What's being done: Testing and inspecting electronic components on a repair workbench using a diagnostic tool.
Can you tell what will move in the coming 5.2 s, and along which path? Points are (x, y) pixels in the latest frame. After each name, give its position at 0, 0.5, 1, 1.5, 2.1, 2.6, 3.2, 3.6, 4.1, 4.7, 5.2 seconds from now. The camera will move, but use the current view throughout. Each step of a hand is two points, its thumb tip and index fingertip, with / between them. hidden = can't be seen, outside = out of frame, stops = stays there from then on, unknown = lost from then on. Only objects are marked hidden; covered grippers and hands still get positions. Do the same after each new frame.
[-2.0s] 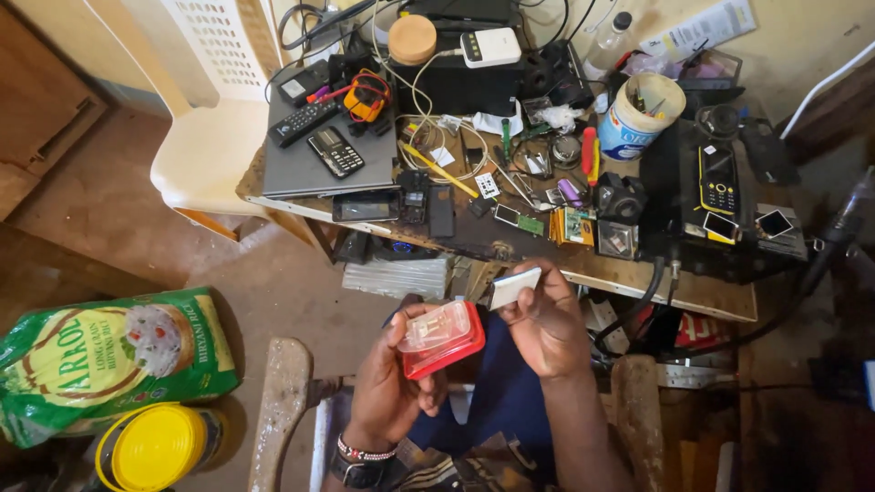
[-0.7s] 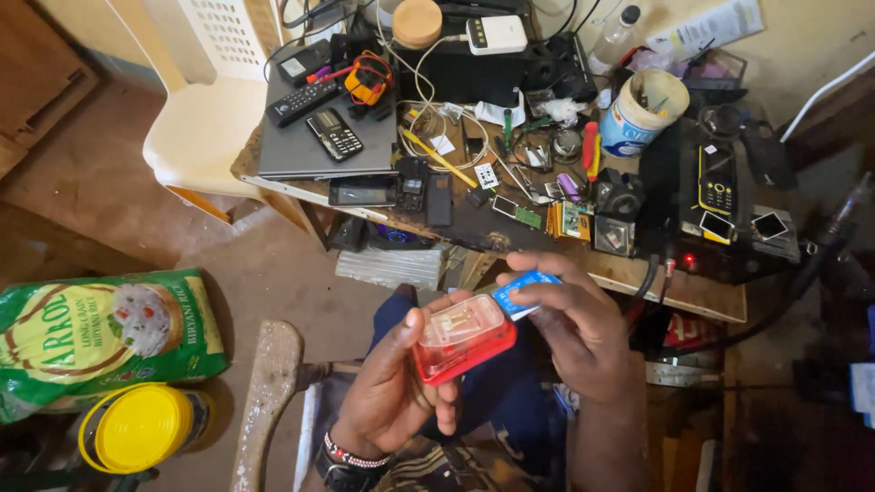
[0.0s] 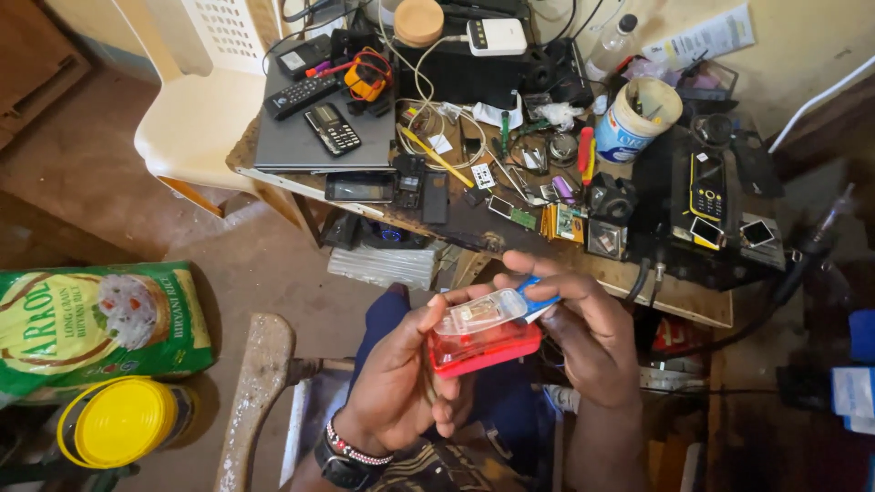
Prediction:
blue and white phone battery: (536, 299) (536, 301) (534, 306) (532, 308) (529, 305) (517, 281) (517, 279) (519, 283) (516, 286) (517, 288) (514, 293)
left hand: (436, 303)/(489, 294) (436, 310)/(489, 298) (433, 311)/(485, 300) (432, 311)/(480, 300) (433, 315)/(479, 305) (464, 328)/(473, 302) (485, 345)/(487, 299) (483, 351)/(483, 302) (482, 352)/(495, 307) stops
right hand: (548, 308)/(529, 298) (550, 312)/(533, 298) (549, 312)/(531, 302) (547, 317)/(528, 307) (544, 319)/(527, 297) (533, 292)/(525, 247) (537, 274)/(521, 251) (534, 281)/(524, 256) (539, 279)/(519, 258) stops

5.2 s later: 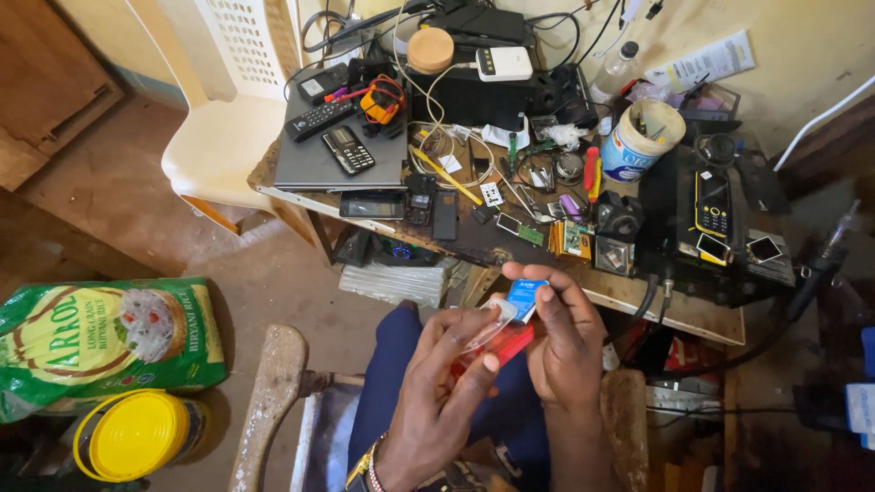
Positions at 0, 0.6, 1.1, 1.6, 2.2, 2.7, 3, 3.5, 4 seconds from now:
red universal battery charger with clear lid: (495, 336) (495, 338) (490, 338) (483, 342) (471, 341) (478, 338) (478, 337) (455, 330) (435, 296)
blue and white phone battery: (524, 301) (528, 302) (528, 301) (533, 310) (527, 308) (529, 306) (526, 301) (501, 293) (475, 256)
left hand: (490, 355)/(500, 312) (491, 358)/(500, 314) (495, 361)/(484, 306) (496, 377)/(449, 298) (487, 372)/(440, 299) (493, 371)/(458, 298) (500, 374)/(448, 292) (476, 358)/(425, 289) (457, 320)/(404, 259)
right hand: (546, 289)/(527, 272) (544, 295)/(529, 275) (551, 297)/(532, 270) (557, 328)/(525, 262) (544, 327)/(517, 267) (544, 325)/(521, 265) (546, 321)/(521, 262) (516, 320)/(501, 302) (517, 231)/(506, 233)

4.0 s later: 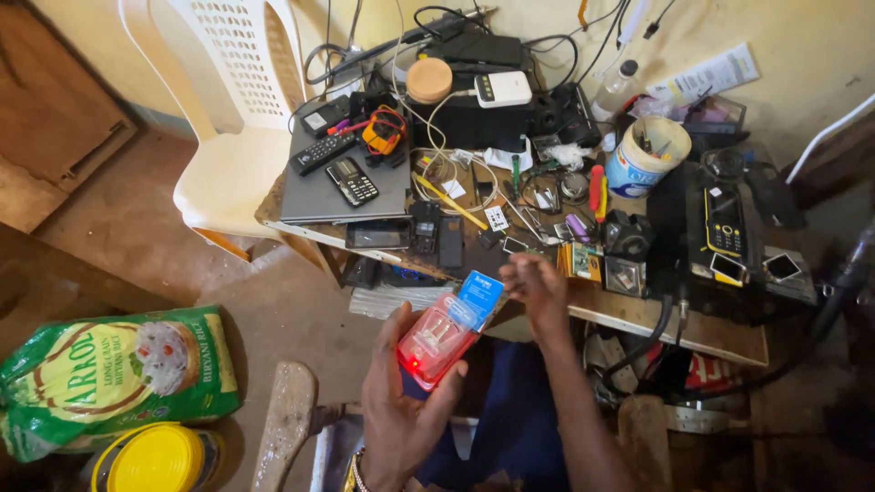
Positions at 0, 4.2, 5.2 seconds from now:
red universal battery charger with clear lid: (436, 342) outside outside
left hand: (459, 367)/(404, 305) (385, 209)/(367, 215) (213, 443)/(209, 428)
right hand: (521, 261)/(511, 263) (465, 252)/(474, 267) (451, 255)/(464, 282)

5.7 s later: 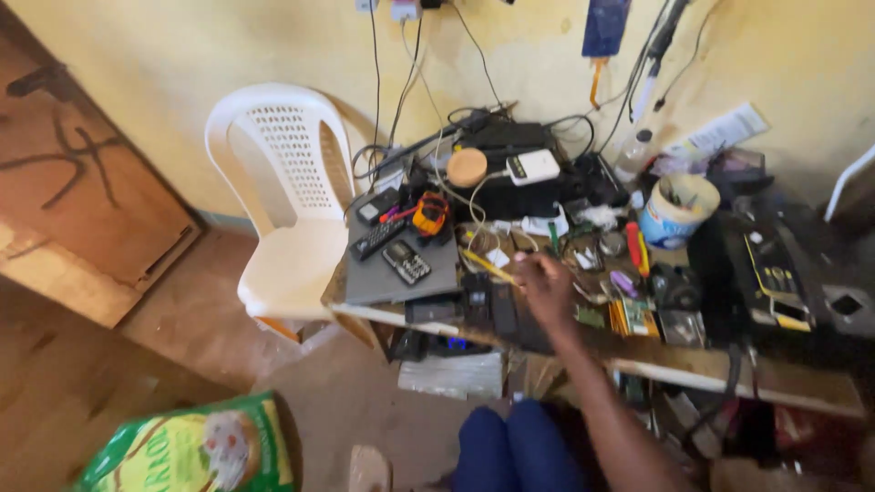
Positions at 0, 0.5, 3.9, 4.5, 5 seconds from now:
right hand: (522, 257)/(520, 268) (484, 39)/(486, 43) (565, 47)/(552, 58) (570, 326)/(560, 329) (527, 313)/(544, 330)

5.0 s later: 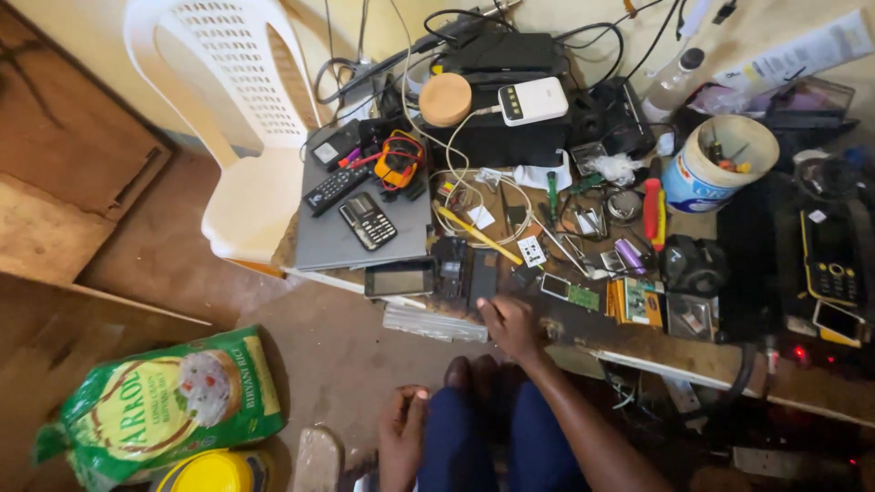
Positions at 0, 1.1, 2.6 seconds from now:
left hand: (421, 396)/(428, 396) (380, 449)/(388, 442) (444, 461)/(453, 458)
right hand: (481, 302)/(500, 322) (513, 322)/(508, 311) (547, 340)/(540, 339)

